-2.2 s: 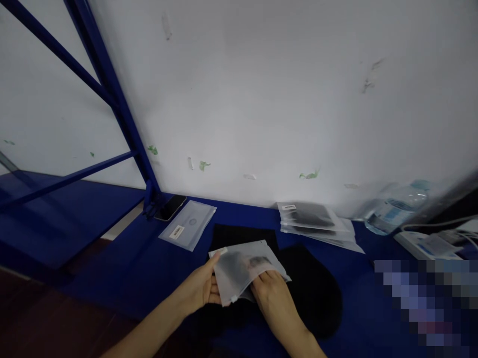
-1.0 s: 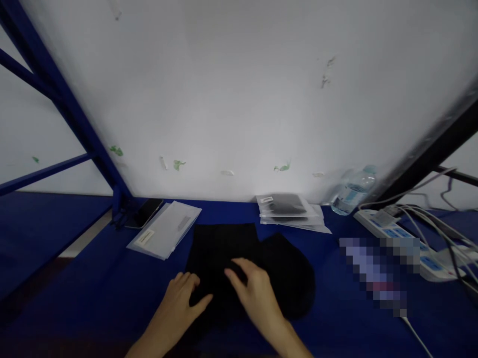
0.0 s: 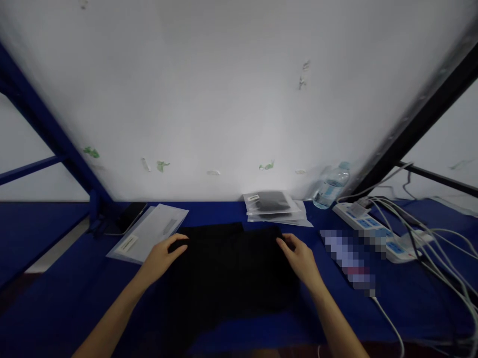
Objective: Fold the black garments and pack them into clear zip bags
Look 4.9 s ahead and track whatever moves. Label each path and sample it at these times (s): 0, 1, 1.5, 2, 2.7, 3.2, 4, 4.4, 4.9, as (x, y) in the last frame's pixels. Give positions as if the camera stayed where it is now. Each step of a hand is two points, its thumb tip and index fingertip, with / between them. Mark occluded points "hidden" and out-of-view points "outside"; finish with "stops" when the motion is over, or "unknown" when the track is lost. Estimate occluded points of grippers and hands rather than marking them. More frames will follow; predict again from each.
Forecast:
clear zip bag: (270, 203) (270, 203) (270, 203) (270, 203) (270, 203) (270, 203) (242, 217) (226, 250) (233, 255)
black garment: (232, 273) (235, 284) (229, 277) (239, 275) stops
black garment: (272, 202) (272, 202) (272, 202) (272, 202) (272, 202) (272, 202) (243, 218) (227, 253) (233, 257)
right hand: (279, 237)/(277, 237) (300, 294)/(292, 291) (248, 235)/(249, 231) (287, 263)/(278, 262) (268, 250)/(263, 233) (279, 219)/(278, 215) (265, 210)/(264, 209) (228, 249)/(223, 238) (227, 257)/(222, 253)

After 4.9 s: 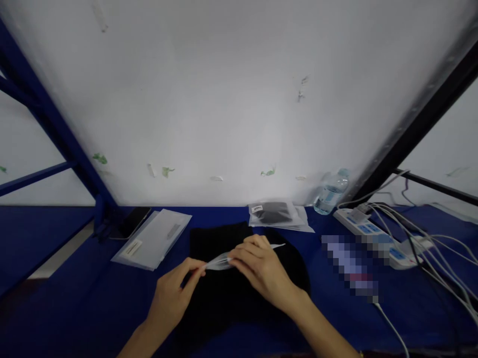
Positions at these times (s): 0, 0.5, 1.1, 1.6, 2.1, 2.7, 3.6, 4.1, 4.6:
clear zip bag: (238, 259) (238, 256) (241, 270) (242, 279) (170, 232) (160, 236) stops
black garment: (238, 262) (239, 258) (237, 272) (235, 281) (230, 270) (234, 270) (243, 274) (241, 278) (244, 281)
left hand: (202, 268)/(206, 270) (200, 266)/(202, 266) (206, 281)/(214, 280) (211, 259)/(222, 271) (147, 226)/(151, 223) (216, 265)/(216, 260) (197, 246)/(198, 240) (189, 269)/(191, 266) unknown
right hand: (233, 261)/(228, 257) (278, 247)/(273, 245) (249, 277)/(238, 259) (258, 286)/(236, 271) (240, 299)/(224, 282) (256, 253)/(253, 245) (289, 241)/(287, 240) (287, 250)/(285, 248) (310, 291)/(301, 289)

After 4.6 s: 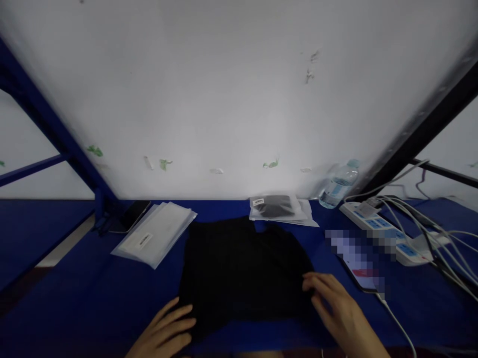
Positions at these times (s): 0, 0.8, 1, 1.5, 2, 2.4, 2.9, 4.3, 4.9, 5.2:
clear zip bag: (276, 206) (276, 206) (276, 206) (276, 206) (276, 206) (276, 206) (285, 208) (247, 265) (244, 264) (251, 272)
black garment: (276, 205) (276, 205) (276, 205) (276, 205) (276, 205) (276, 205) (284, 208) (247, 267) (244, 267) (246, 278)
right hand: (312, 288)/(302, 286) (249, 240)/(245, 229) (259, 212)/(255, 208) (284, 227)/(282, 224) (267, 255)/(269, 234) (272, 239)/(271, 232) (293, 198)/(290, 200) (289, 264)/(282, 257) (279, 277)/(267, 263) (265, 285)/(250, 269)

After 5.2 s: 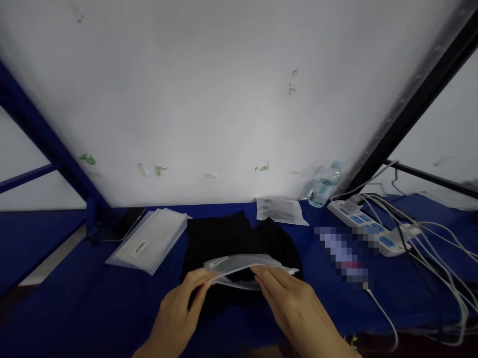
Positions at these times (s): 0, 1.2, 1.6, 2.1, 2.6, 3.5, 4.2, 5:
clear zip bag: (246, 270) (157, 232) stops
black garment: (243, 275) (227, 267) (218, 269) (233, 263) (240, 265) (240, 269) (234, 267) (246, 259)
left hand: (208, 284)/(215, 275) (130, 231)/(130, 225) (209, 266)/(208, 262) (210, 268)/(210, 261) (195, 241)/(195, 240) (187, 327)/(203, 310) (188, 226)/(191, 227) (213, 266)/(218, 243)
right hand: (260, 280)/(246, 267) (230, 295)/(225, 277) (230, 263)/(225, 259) (256, 257)/(259, 233) (297, 235)/(295, 232) (300, 290)/(293, 290) (248, 216)/(246, 217) (273, 226)/(274, 226)

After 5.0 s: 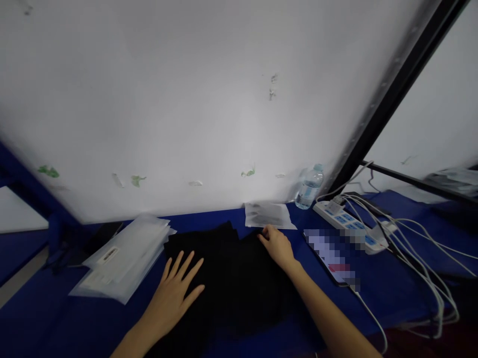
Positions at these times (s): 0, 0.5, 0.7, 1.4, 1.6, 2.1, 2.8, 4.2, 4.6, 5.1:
clear zip bag: (268, 215) (268, 215) (266, 212) (218, 265) (237, 266) (223, 272) (225, 278) (130, 255) (124, 252) (125, 256)
black garment: (228, 283) (218, 301) (218, 301) (218, 301) (218, 301) (218, 301) (218, 301) (218, 301) (218, 301) hidden
black garment: hidden hidden hidden (223, 266) (224, 268) (226, 273) (225, 284) (219, 295) (216, 295) (228, 291)
left hand: (199, 284)/(204, 258) (200, 285)/(204, 258) (199, 285)/(203, 259) (189, 268)/(195, 267) (194, 281)/(201, 285) (183, 294)/(189, 291) (190, 301)/(199, 299) (104, 260)/(80, 251) (143, 273)/(147, 256) (199, 287)/(195, 287)
right hand: (261, 233)/(263, 234) (279, 226)/(273, 218) (276, 220)/(272, 222) (237, 249)/(231, 240) (205, 281)/(197, 273) (264, 262)/(259, 257) (245, 286)/(234, 276) (210, 341)/(207, 307) (214, 320)/(204, 312) (267, 264)/(266, 262)

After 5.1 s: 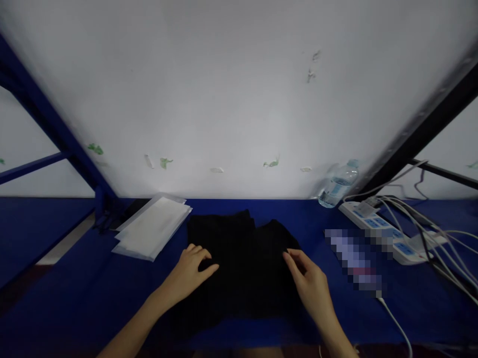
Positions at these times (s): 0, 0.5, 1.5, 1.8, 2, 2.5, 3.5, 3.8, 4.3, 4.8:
black garment: (243, 271) (240, 265) (243, 271) (242, 272) (239, 271) (237, 268) (238, 261) stops
left hand: (217, 264)/(214, 263) (203, 247)/(203, 245) (183, 331)/(197, 328) (177, 325)/(189, 311) (182, 264)/(191, 248) (190, 221)/(190, 208) (220, 265)/(226, 242) (217, 255)/(223, 237) (205, 240)/(211, 227) (205, 240)/(210, 227)
right hand: (285, 254)/(284, 252) (280, 238)/(274, 230) (311, 288)/(305, 280) (310, 276)/(301, 268) (270, 240)/(267, 229) (265, 216)/(264, 215) (269, 240)/(269, 225) (269, 237)/(268, 223) (271, 234)/(268, 222) (276, 233)/(273, 224)

